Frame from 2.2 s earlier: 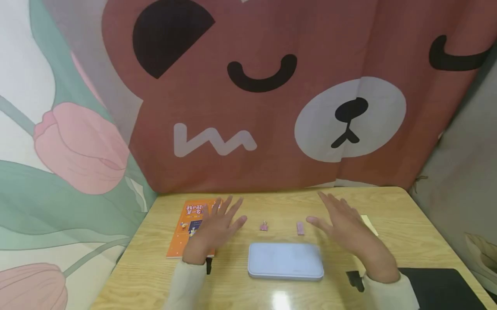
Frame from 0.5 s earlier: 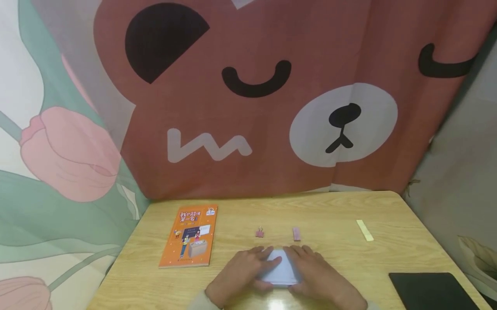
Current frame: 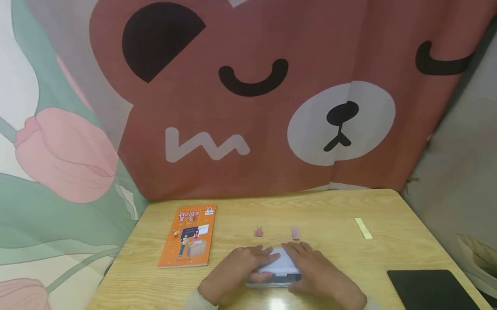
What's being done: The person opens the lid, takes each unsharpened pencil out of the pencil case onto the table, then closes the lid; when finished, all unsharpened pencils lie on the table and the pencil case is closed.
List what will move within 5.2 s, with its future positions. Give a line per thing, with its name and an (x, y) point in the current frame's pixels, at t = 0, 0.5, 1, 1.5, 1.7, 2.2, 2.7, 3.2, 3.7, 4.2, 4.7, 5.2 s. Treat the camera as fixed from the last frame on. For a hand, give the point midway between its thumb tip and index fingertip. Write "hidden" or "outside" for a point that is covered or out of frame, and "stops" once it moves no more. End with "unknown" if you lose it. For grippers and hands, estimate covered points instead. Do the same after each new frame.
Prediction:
light blue pencil case: (278, 266) (279, 265) (279, 259) (274, 254) stops
red striped pencil: hidden hidden hidden hidden hidden (276, 257) (298, 246) (349, 262) (346, 269) stops
left hand: (278, 267) (268, 250) (258, 261) (259, 255) (258, 255) (258, 254) (258, 254) (257, 254) (252, 255) unknown
right hand: (287, 268) (292, 246) (297, 232) (288, 260) (290, 260) (292, 260) (315, 251) (362, 264) (359, 267) (348, 226) (281, 259) (281, 264)

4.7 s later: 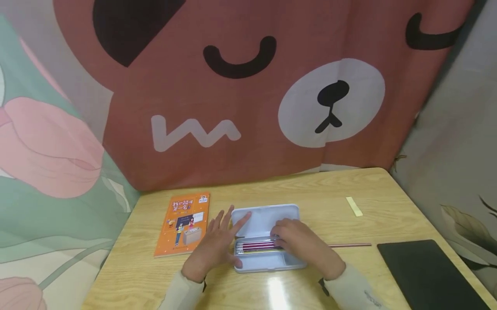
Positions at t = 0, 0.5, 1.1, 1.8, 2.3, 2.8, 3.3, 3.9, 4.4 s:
red striped pencil: hidden (267, 245) (277, 240) (342, 255) (340, 255) (346, 253) stops
red striped pencil: hidden hidden hidden hidden hidden hidden (268, 246) (284, 243) (345, 260)
right hand: (276, 242) (276, 247) (290, 240) (349, 255) (342, 253) (285, 251) (279, 251) (301, 246) (359, 263)

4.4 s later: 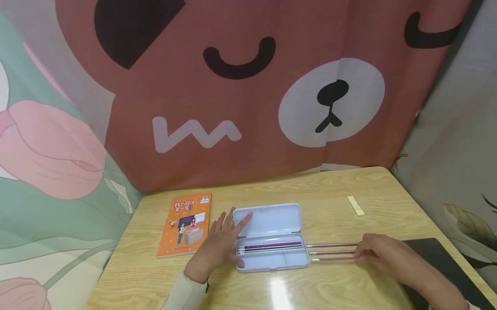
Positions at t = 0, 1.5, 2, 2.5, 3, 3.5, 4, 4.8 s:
dark blue striped pencil: hidden hidden hidden hidden hidden (267, 244) (277, 233) (348, 265)

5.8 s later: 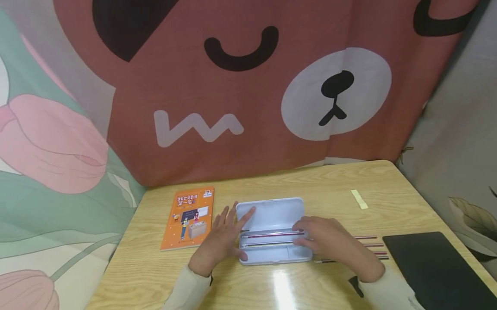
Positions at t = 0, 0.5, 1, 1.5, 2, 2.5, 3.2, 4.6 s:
red striped pencil: (273, 235) (268, 237) (272, 242) (291, 227) (336, 211) (344, 227) (343, 234) (343, 234)
right hand: (296, 239) (275, 242) (277, 245) (292, 230) (335, 216) (341, 231) (312, 229) (280, 245)

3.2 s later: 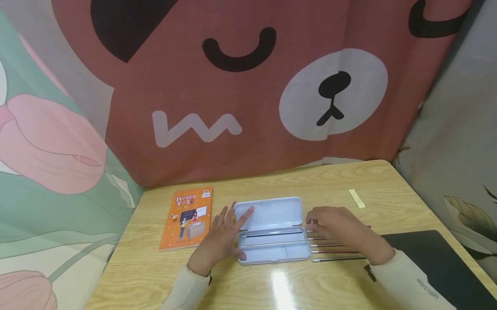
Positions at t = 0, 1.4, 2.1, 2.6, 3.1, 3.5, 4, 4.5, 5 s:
yellow striped pencil: (272, 244) (271, 245) (271, 244) (305, 222) (337, 221) stops
right hand: (310, 228) (279, 244) (278, 242) (311, 224) (341, 223) (336, 222) (283, 243) (275, 246) (278, 244)

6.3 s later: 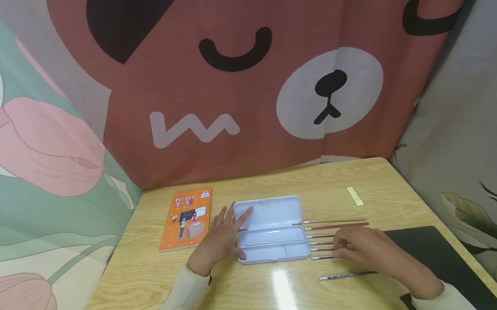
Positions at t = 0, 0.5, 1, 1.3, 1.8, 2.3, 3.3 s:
dark blue striped pencil: hidden hidden (270, 244) (270, 243) (330, 203) (332, 213) (343, 214)
right hand: (336, 256) (277, 245) (276, 245) (275, 243) (332, 209) (335, 217) (286, 221)

